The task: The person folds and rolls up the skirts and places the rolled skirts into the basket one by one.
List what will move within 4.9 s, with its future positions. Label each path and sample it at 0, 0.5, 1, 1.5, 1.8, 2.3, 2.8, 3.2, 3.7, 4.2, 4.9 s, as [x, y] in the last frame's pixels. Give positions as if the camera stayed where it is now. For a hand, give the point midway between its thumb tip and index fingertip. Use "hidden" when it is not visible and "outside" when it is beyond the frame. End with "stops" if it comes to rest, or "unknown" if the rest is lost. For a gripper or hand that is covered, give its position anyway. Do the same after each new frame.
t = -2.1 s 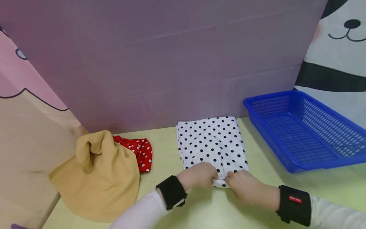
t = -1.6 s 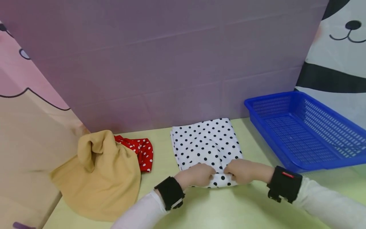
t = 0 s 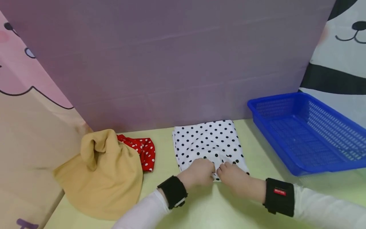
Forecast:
left hand: [209, 177] [211, 175] [215, 170] [214, 169] [211, 172] [211, 169] [213, 165] [214, 164] [212, 167] [209, 169] [212, 172]
right hand: [225, 175] [229, 172] [226, 174] [223, 171] [222, 170] [225, 173] [222, 170] [224, 171] [223, 170] [222, 172] [219, 165]

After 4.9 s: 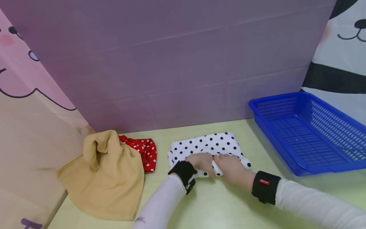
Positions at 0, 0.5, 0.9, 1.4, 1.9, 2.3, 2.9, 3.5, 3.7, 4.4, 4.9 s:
white skirt with black polka dots: [208, 155] [207, 156] [206, 158] [210, 161] [209, 160] [209, 161] [208, 163] [208, 165] [209, 166] [208, 168] [206, 170]
right hand: [221, 165] [220, 167] [222, 172] [223, 175] [222, 175] [220, 166] [221, 172] [220, 174] [219, 168] [217, 170] [221, 174]

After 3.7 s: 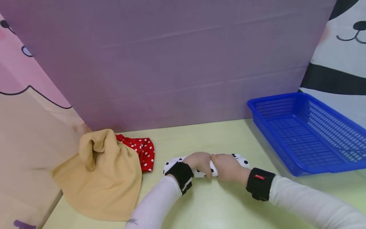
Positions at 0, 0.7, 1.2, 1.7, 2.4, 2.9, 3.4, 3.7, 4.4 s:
right hand: [217, 168] [215, 170] [220, 174] [218, 174] [217, 173] [218, 176] [217, 173] stops

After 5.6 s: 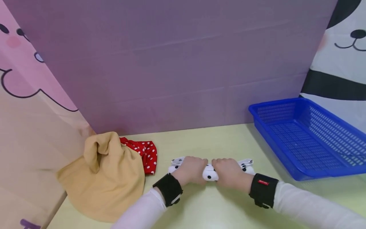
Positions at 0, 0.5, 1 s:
white skirt with black polka dots: [211, 172] [215, 171] [224, 145]
left hand: [205, 176] [201, 169] [201, 138]
right hand: [218, 174] [215, 173] [226, 151]

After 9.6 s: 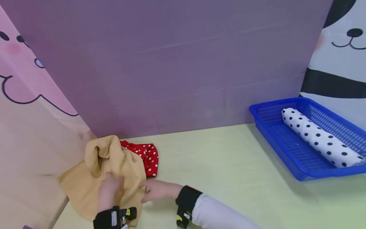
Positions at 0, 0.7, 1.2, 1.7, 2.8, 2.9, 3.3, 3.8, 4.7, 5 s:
tan skirt: [106, 181] [108, 178] [118, 174] [168, 176] [194, 159] [193, 159] [193, 172] [197, 177] [199, 184] [198, 186]
left hand: [117, 176] [104, 164] [130, 153] [201, 186] [168, 162] [168, 162] [160, 159] [160, 156] [174, 157] [169, 159]
right hand: [141, 196] [136, 192] [149, 168] [188, 149] unknown

